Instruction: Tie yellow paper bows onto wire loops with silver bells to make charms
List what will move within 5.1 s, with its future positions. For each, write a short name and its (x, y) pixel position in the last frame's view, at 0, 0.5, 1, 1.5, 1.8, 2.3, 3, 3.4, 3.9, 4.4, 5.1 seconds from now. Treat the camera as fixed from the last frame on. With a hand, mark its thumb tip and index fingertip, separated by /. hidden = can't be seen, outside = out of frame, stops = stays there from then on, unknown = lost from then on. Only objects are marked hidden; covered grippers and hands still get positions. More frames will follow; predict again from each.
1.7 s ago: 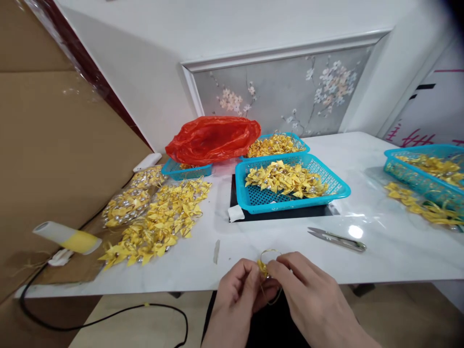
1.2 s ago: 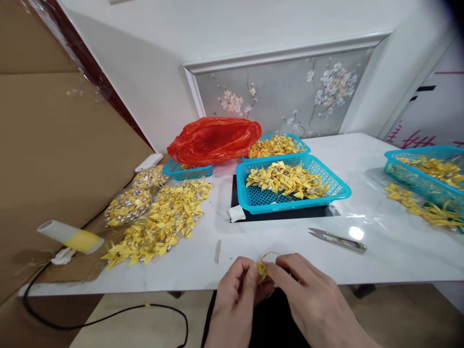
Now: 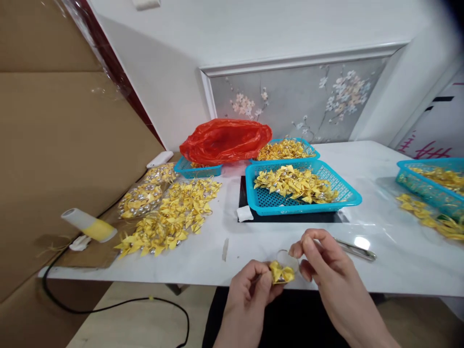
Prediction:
yellow bow charm with wire loop and silver bell: (281, 273) (281, 275) (277, 270) (289, 274) (287, 279) (291, 288) (270, 277) (274, 278) (288, 283) (287, 280) (302, 239)
metal thread snips: (351, 248) (351, 248) (351, 248) (351, 248) (351, 248) (351, 248) (351, 248) (351, 248) (347, 263) (315, 279) (321, 237)
thin needle with yellow thread: hidden hidden hidden (314, 266) (312, 275) hidden hidden hidden hidden hidden hidden
left hand: (278, 268)/(276, 286) (278, 266)/(278, 282) (276, 268)/(271, 277) (277, 273)/(270, 288) (289, 273)/(261, 295) (299, 280)/(269, 282) (275, 268)/(250, 278) (281, 278)/(276, 272) (299, 289)/(289, 272) (309, 285)/(290, 267) (314, 241)/(304, 230)
right hand: (303, 239)/(298, 251) (289, 264)/(287, 281) (302, 273)/(279, 271) (317, 249)/(315, 261) (315, 254)/(315, 272) (315, 253)/(316, 276) (364, 236)/(366, 256) (335, 230)/(328, 227) (339, 265)/(331, 271) (313, 280)/(294, 278) (321, 244)/(303, 240)

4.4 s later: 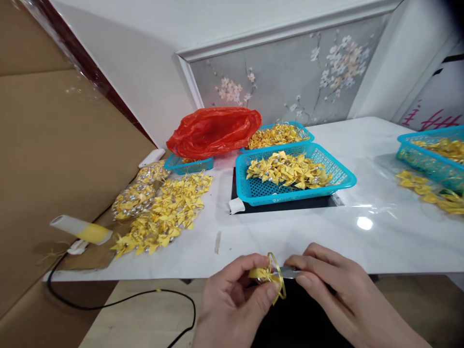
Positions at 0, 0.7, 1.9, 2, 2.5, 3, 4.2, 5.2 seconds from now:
yellow bow charm with wire loop and silver bell: (267, 276) (286, 229) (295, 211) (295, 212) (294, 211) (288, 212) (257, 230) (272, 276)
metal thread snips: (296, 274) (304, 224) (310, 215) (310, 215) (310, 219) (323, 222) (340, 222) (340, 222)
left hand: (288, 281)/(272, 262) (297, 233)/(288, 222) (310, 217)/(301, 211) (310, 218)/(301, 212) (310, 217)/(300, 211) (301, 215)/(291, 210) (268, 230)/(255, 219) (262, 256)/(269, 257)
right hand: (298, 272)/(280, 270) (307, 234)/(290, 232) (313, 223)/(298, 224) (314, 223)/(299, 222) (313, 225)/(298, 225) (325, 223)/(312, 217) (270, 262)/(269, 240) (275, 250)/(263, 254)

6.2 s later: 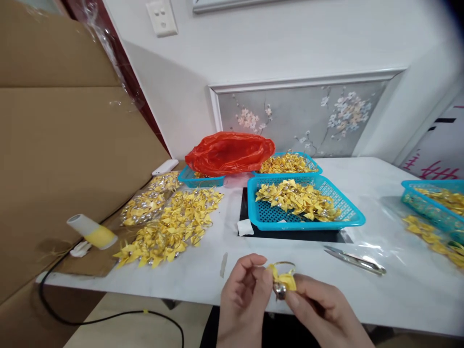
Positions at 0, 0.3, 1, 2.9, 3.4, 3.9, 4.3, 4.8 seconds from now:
yellow bow charm with wire loop and silver bell: (283, 280) (282, 284) (277, 288) (181, 249) (181, 249) (181, 249) (181, 249) hidden
thin needle with yellow thread: hidden hidden hidden (320, 278) (322, 297) (333, 306) (338, 305) (322, 308)
left hand: (270, 267)/(266, 263) (250, 264)/(260, 258) (271, 288)/(268, 289) (180, 270)/(183, 259) (248, 242)/(251, 231) (249, 233)/(247, 223) (250, 232)/(247, 222) (308, 298)/(303, 288)
right hand: (283, 290)/(276, 303) (289, 291)/(275, 308) (291, 278)/(289, 308) (339, 255)/(302, 264) (335, 283)/(307, 273) (350, 291)/(309, 283) (353, 285)/(311, 284) (342, 286)/(307, 290)

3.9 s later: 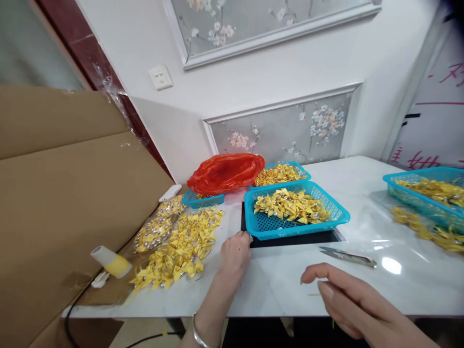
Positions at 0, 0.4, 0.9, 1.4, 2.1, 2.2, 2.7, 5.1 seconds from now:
thin needle with yellow thread: (316, 295) (315, 290) (306, 296) (305, 295) (304, 294) (298, 305) (290, 319) hidden
left hand: (253, 244)/(249, 235) (253, 243)/(249, 234) (295, 290)/(297, 287) (258, 283)/(264, 297) (289, 322)/(305, 332) (281, 312)/(293, 324) (277, 323)/(262, 326) (312, 207)/(309, 220)
right hand: (321, 277)/(301, 281) (320, 270)/(298, 279) (308, 271)/(291, 282) (304, 287)/(316, 312) (312, 281)/(318, 303) (310, 289)/(323, 313) (299, 285)/(308, 309) (358, 301)/(337, 281)

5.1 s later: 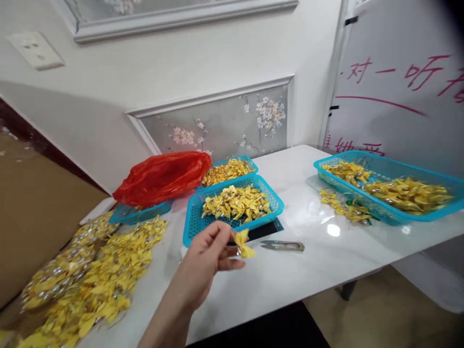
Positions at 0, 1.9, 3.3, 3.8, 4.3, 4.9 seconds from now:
yellow bow charm with wire loop and silver bell: (242, 245) outside outside outside outside outside
left hand: (236, 224)/(233, 239) outside/(184, 336) unknown
right hand: (271, 332)/(257, 308) outside outside outside outside outside

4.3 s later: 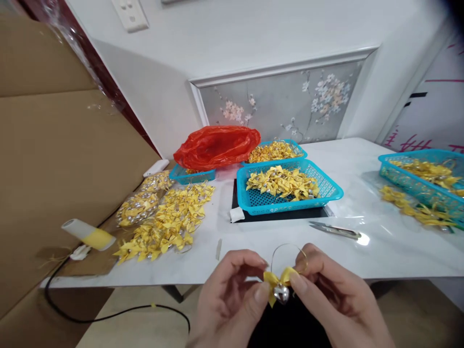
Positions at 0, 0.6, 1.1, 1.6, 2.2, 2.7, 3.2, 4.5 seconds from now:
yellow bow charm with wire loop and silver bell: (280, 283) (281, 285) (282, 290) (277, 288) (245, 266) (235, 264) (249, 263) (274, 284)
right hand: (294, 270)/(300, 295) (293, 272)/(299, 299) (290, 275)/(297, 300) (308, 274)/(291, 266) (276, 285)/(258, 270) (259, 270)/(259, 303) (270, 266)/(259, 284) (293, 285)/(282, 300)

